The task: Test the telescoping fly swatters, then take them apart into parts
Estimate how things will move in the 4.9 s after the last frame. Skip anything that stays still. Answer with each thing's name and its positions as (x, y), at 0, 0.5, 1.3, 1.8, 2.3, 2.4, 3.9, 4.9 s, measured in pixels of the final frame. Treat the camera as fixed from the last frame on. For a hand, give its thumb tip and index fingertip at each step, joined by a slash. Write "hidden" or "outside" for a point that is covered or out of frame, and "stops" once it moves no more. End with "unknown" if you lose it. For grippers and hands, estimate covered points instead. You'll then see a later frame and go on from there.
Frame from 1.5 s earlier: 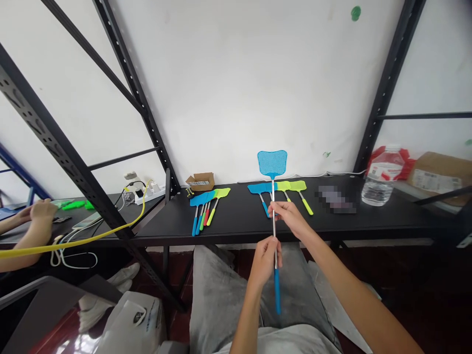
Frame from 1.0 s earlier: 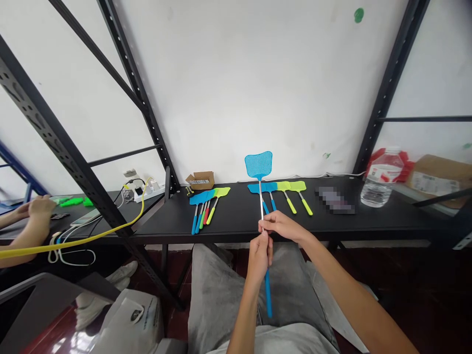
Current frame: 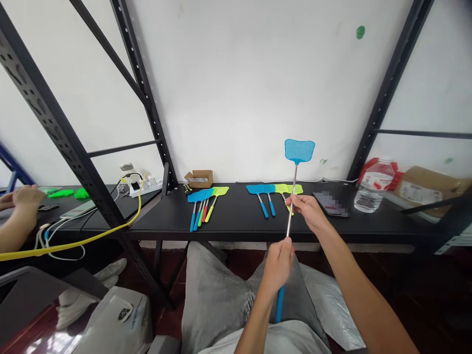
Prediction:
blue telescoping fly swatter: (290, 218) (280, 217) (269, 214) (272, 211) (283, 211) (288, 210) (258, 206) (268, 201)
left hand: (288, 238)/(292, 259) (279, 238)/(283, 256) (270, 231)/(275, 249) (272, 229)/(277, 247) (282, 233)/(287, 252) (286, 235)/(290, 254) (261, 231)/(269, 247) (269, 229)/(277, 248)
right hand: (290, 195)/(287, 205) (280, 200)/(276, 209) (265, 212)/(267, 227) (268, 204)/(270, 220) (280, 196)/(282, 209) (285, 193)/(286, 206) (257, 222)/(259, 230) (266, 207)/(264, 219)

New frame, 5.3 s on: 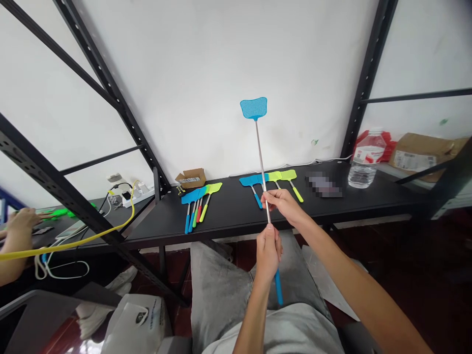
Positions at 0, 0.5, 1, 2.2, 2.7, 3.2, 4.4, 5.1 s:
blue telescoping fly swatter: (265, 193) (275, 196) (278, 204) (231, 213) (206, 226) (208, 224) (203, 225) (202, 227)
left hand: (269, 224)/(278, 242) (281, 238)/(290, 258) (281, 261)/(291, 284) (208, 212)/(217, 218) (174, 229)/(183, 234) (195, 220)/(203, 225) (198, 222)/(202, 223) (207, 219)/(214, 219)
right hand: (262, 193)/(262, 204) (271, 185)/(271, 196) (274, 181)/(272, 193) (252, 198)/(246, 204) (284, 177)/(279, 181) (267, 187)/(261, 195) (265, 191)/(260, 198) (262, 193)/(255, 202)

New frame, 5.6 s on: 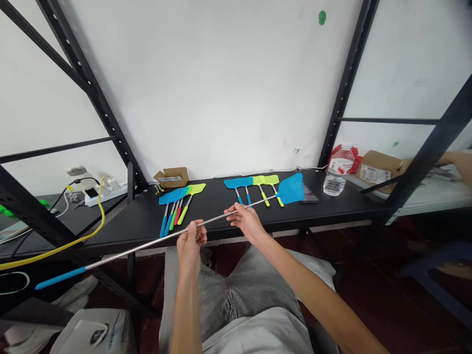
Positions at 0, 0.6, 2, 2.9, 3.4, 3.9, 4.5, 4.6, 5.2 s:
blue telescoping fly swatter: (183, 231) (201, 225) (240, 207) (229, 212) (232, 215) (227, 217) (221, 219) (220, 219) (234, 212)
left hand: (195, 222)/(202, 222) (198, 221)/(208, 220) (191, 224)/(203, 222) (169, 230)/(182, 229) (167, 231)/(179, 233) (163, 233)/(175, 235) (159, 235)/(173, 236) (160, 235)/(174, 235) (174, 231)/(183, 232)
right hand: (236, 203)/(230, 211) (233, 204)/(229, 211) (278, 181)/(275, 190) (305, 176)/(293, 184) (314, 179)/(299, 185) (308, 182)/(294, 186) (304, 182)/(290, 187) (304, 183)/(290, 187) (314, 177)/(299, 174)

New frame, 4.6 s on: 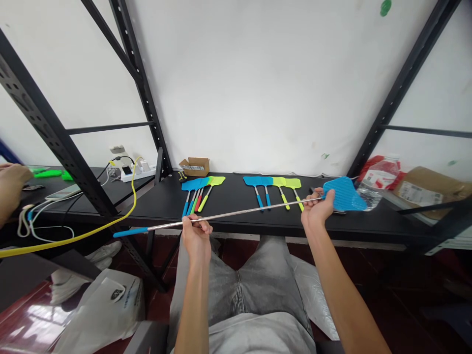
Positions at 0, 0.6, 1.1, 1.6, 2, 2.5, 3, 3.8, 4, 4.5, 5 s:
blue telescoping fly swatter: (242, 212) (255, 208) (268, 215) (260, 215) (258, 215) (258, 216) (256, 216) (254, 216) (254, 216) (254, 216) (250, 219)
left hand: (185, 216)/(197, 219) (197, 215)/(205, 218) (215, 217)/(224, 227) (217, 219)/(218, 236) (222, 218)/(225, 235) (224, 218)/(226, 236) (224, 217)/(226, 236) (222, 217)/(225, 235) (222, 218)/(225, 236) (222, 217)/(225, 236) (231, 218)/(234, 237)
right hand: (335, 190)/(318, 193) (348, 186)/(330, 180) (359, 190)/(346, 183) (351, 187)/(337, 179) (340, 185)/(327, 179) (337, 184)/(323, 179) (336, 186)/(323, 178) (334, 187)/(320, 181) (332, 189)/(319, 182) (332, 189)/(319, 182) (315, 188)/(301, 182)

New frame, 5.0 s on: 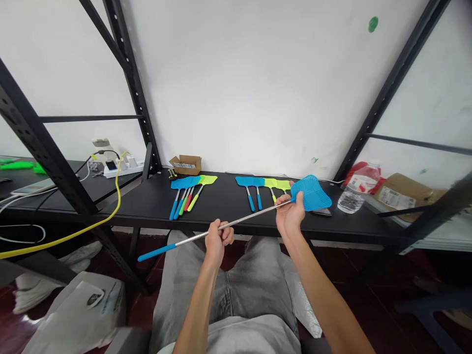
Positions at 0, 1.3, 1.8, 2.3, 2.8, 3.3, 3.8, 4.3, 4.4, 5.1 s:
blue telescoping fly swatter: (240, 219) (240, 222) (253, 218) (252, 219) (251, 219) (253, 217) (254, 221) (243, 232) (244, 232) (268, 214)
left hand: (221, 219)/(223, 238) (229, 219)/(232, 238) (229, 220)/(230, 240) (229, 221)/(229, 241) (228, 221)/(227, 241) (229, 220)/(230, 241) (239, 223)/(240, 247) (245, 223)/(249, 246) (246, 223)/(249, 246) (236, 222)/(242, 242)
right hand: (304, 190)/(291, 184) (292, 191)/(281, 186) (308, 189)/(296, 184) (308, 191)/(292, 187) (308, 193)/(293, 188) (309, 188)/(295, 184) (303, 189)/(288, 197) (272, 197)/(259, 208) (272, 198)/(259, 209) (306, 184)/(287, 188)

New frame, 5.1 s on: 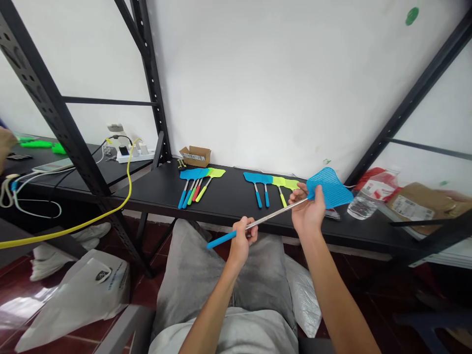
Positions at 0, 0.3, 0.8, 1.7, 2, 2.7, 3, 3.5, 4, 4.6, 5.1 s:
blue telescoping fly swatter: (280, 211) (283, 213) (265, 216) (283, 205) (296, 206) (259, 196) (252, 195) (247, 185) (243, 185) stops
left hand: (246, 216)/(251, 236) (249, 220)/(251, 240) (248, 218)/(251, 237) (250, 218)/(250, 237) (265, 227)/(262, 246) (251, 216)/(257, 230) (251, 215)/(256, 219) (255, 220)/(258, 229) (256, 222)/(258, 232) (258, 225)/(260, 236) (261, 227)/(262, 240)
right hand: (321, 185)/(301, 186) (322, 187)/(301, 191) (281, 198)/(263, 205) (306, 186)/(283, 184) (312, 185)/(291, 186) (257, 199)/(246, 205) (247, 209)/(241, 211) (247, 197)/(245, 203) (244, 194)/(247, 198) (245, 191)/(249, 191) (242, 198)/(246, 189)

